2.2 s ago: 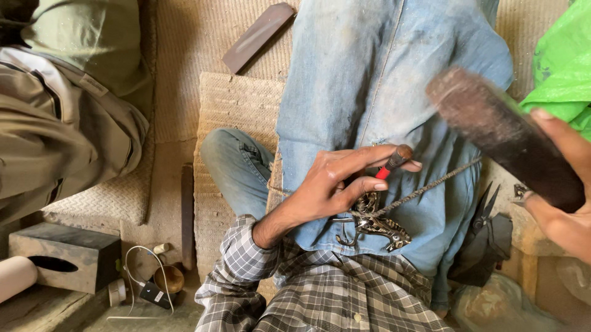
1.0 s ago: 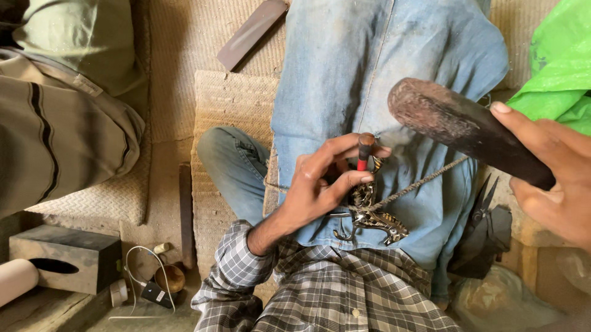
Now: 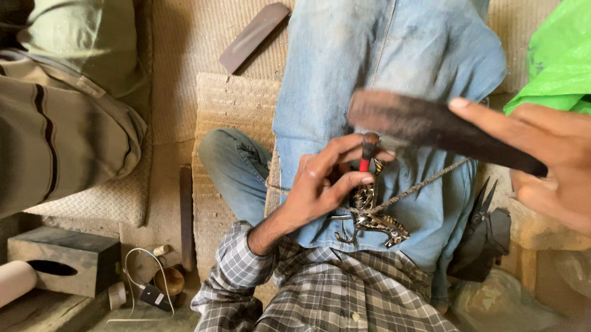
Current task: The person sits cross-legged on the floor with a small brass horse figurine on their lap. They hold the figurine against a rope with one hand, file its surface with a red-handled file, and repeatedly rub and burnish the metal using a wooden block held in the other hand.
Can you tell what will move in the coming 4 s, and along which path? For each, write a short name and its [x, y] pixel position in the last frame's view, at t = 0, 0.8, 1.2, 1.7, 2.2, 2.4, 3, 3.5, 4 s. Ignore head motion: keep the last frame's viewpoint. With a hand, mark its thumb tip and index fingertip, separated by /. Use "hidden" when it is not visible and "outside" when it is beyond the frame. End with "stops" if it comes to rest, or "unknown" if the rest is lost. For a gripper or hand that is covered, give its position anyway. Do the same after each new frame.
dark wooden block: [441, 129] [458, 113] [544, 81] [458, 125] [548, 196] [479, 236] [481, 266] stops
red-handled file tool: [367, 156] [364, 158] [361, 162] [359, 163] [288, 149] [272, 148] [419, 128] [478, 121] [483, 137]
left hand: [370, 175]/[371, 135] [364, 175]/[368, 140] [363, 180]/[369, 147] [361, 180]/[369, 151] [298, 156]/[281, 129] [287, 158]/[266, 131] [429, 148]/[438, 103] [470, 155]/[495, 116] [470, 163]/[497, 131]
right hand: [523, 171]/[474, 110] [515, 164]/[494, 92] [521, 171]/[492, 107] [511, 176]/[493, 97] [502, 186]/[529, 165] [456, 230]/[469, 211] outside [301, 330]/[284, 327] [305, 323]/[286, 320]

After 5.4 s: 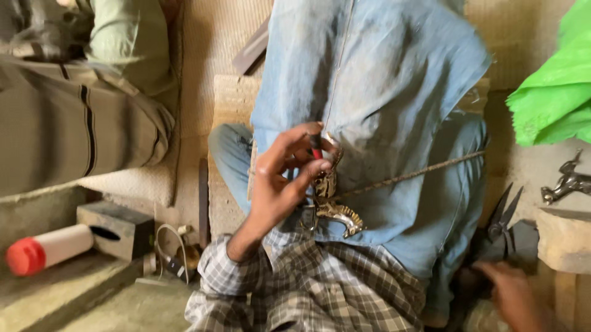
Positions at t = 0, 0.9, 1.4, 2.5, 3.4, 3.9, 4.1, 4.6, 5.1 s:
dark wooden block: [466, 281] [510, 297] [523, 207] [514, 183] [478, 68] [423, 92] [416, 107] [466, 67] [429, 82]
red-handled file tool: [316, 147] [302, 154] [322, 153] [337, 138] [338, 137] [337, 139] stops
left hand: [324, 163]/[317, 127] [314, 168]/[302, 134] [329, 167]/[323, 132] [338, 163]/[335, 118] [336, 161]/[339, 115] [332, 164]/[336, 121] [332, 165]/[335, 123] [325, 161]/[339, 124] [330, 162]/[337, 125]
right hand: [486, 278]/[470, 241] [525, 259]/[569, 253] [446, 217]/[477, 207] [521, 197]/[521, 150] [463, 161]/[482, 126] [465, 161]/[437, 95] [477, 165]/[443, 103] [465, 150]/[483, 85] [461, 160]/[446, 93]

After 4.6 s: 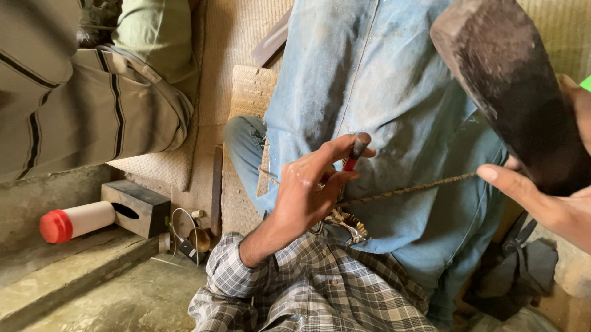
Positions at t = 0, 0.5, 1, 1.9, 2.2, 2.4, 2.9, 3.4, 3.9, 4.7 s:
dark wooden block: [513, 97] [468, 114] [440, 151] [432, 159] [462, 142] [471, 142] [431, 171] [469, 149] [433, 173] [429, 173]
red-handled file tool: [356, 153] [356, 152] [357, 160] [353, 169] [356, 168] [358, 171] [352, 176] [355, 175] [351, 180] [350, 182]
left hand: [344, 169]/[363, 133] [349, 170]/[360, 134] [348, 175]/[361, 148] [350, 179]/[358, 149] [352, 181]/[358, 154] [350, 185]/[360, 160] [350, 185]/[356, 159] stops
right hand: [495, 169]/[526, 101] [489, 179]/[482, 109] [494, 190]/[482, 123] [497, 198]/[477, 138] [496, 200]/[488, 134] [494, 202]/[494, 138] [489, 196]/[478, 143] [487, 204]/[490, 142] [485, 206]/[479, 144] [491, 208]/[474, 148]

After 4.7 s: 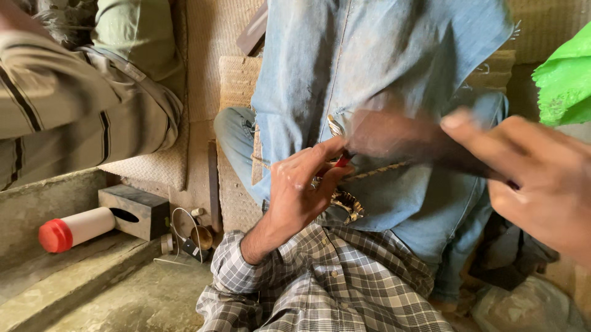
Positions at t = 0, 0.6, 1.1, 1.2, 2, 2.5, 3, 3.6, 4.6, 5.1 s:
dark wooden block: [425, 143] [422, 145] [523, 188] [522, 185] [552, 125] [430, 132] [478, 99] [423, 137] [503, 157] [500, 134]
red-handled file tool: [344, 159] [344, 163] [327, 150] [339, 151] [360, 153] [359, 149] [359, 150] [353, 153] [333, 136] [354, 140]
left hand: [343, 167]/[347, 136] [341, 169]/[344, 140] [333, 163]/[329, 130] [342, 166]/[341, 126] [343, 167]/[364, 133] [350, 168]/[364, 129] [344, 166]/[362, 129] [342, 167]/[359, 131] [337, 151]/[341, 119] [343, 159]/[359, 121]
right hand: [490, 173]/[470, 110] [495, 171]/[477, 112] [457, 200]/[502, 160] [443, 198]/[482, 161] [478, 181]/[503, 165] [460, 175]/[464, 119] [463, 170]/[482, 117] [465, 170]/[473, 124] [450, 181]/[473, 165] [472, 182]/[501, 177]

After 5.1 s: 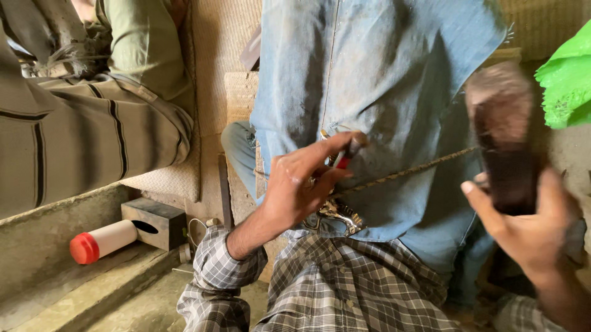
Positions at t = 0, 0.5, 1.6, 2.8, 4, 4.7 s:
dark wooden block: [503, 138] [437, 141] [453, 122] [422, 124] [389, 163] [387, 152]
red-handled file tool: [348, 154] [355, 154] [351, 152] [340, 141] [315, 173] [322, 167]
left hand: [339, 173]/[351, 136] [344, 174]/[356, 136] [340, 172]/[353, 134] [343, 164]/[342, 122] [325, 181]/[310, 153] [333, 170]/[317, 149]
right hand: [478, 189]/[507, 183] [465, 184]/[472, 137] [469, 172]/[469, 103] [466, 166]/[447, 100] [416, 223]/[437, 155] [469, 207]/[426, 133]

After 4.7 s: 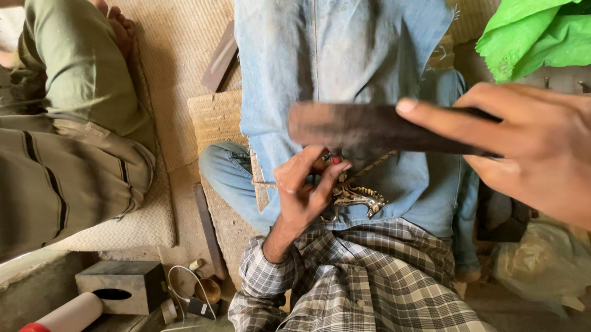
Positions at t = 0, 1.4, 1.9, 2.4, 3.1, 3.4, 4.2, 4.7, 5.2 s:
dark wooden block: [392, 129] [403, 122] [426, 93] [473, 44] [451, 94] [528, 157] [582, 188] [535, 105] [499, 124]
red-handled file tool: [335, 157] [341, 153] [344, 139] [340, 136] [327, 135] [343, 135] [365, 146] [366, 145] [362, 148]
left hand: [344, 159]/[330, 140] [352, 157]/[342, 138] [347, 158]/[341, 125] [347, 149]/[340, 116] [338, 149]/[330, 117] [348, 156]/[342, 109] [357, 169]/[371, 126] [357, 165]/[373, 126] [358, 168]/[377, 129]
right hand: [470, 159]/[430, 99] [484, 139]/[435, 77] [480, 131]/[445, 63] [490, 105]/[499, 9] [492, 135]/[486, 68] [462, 158]/[529, 129] outside [531, 157]/[541, 134] [555, 149]/[556, 121]

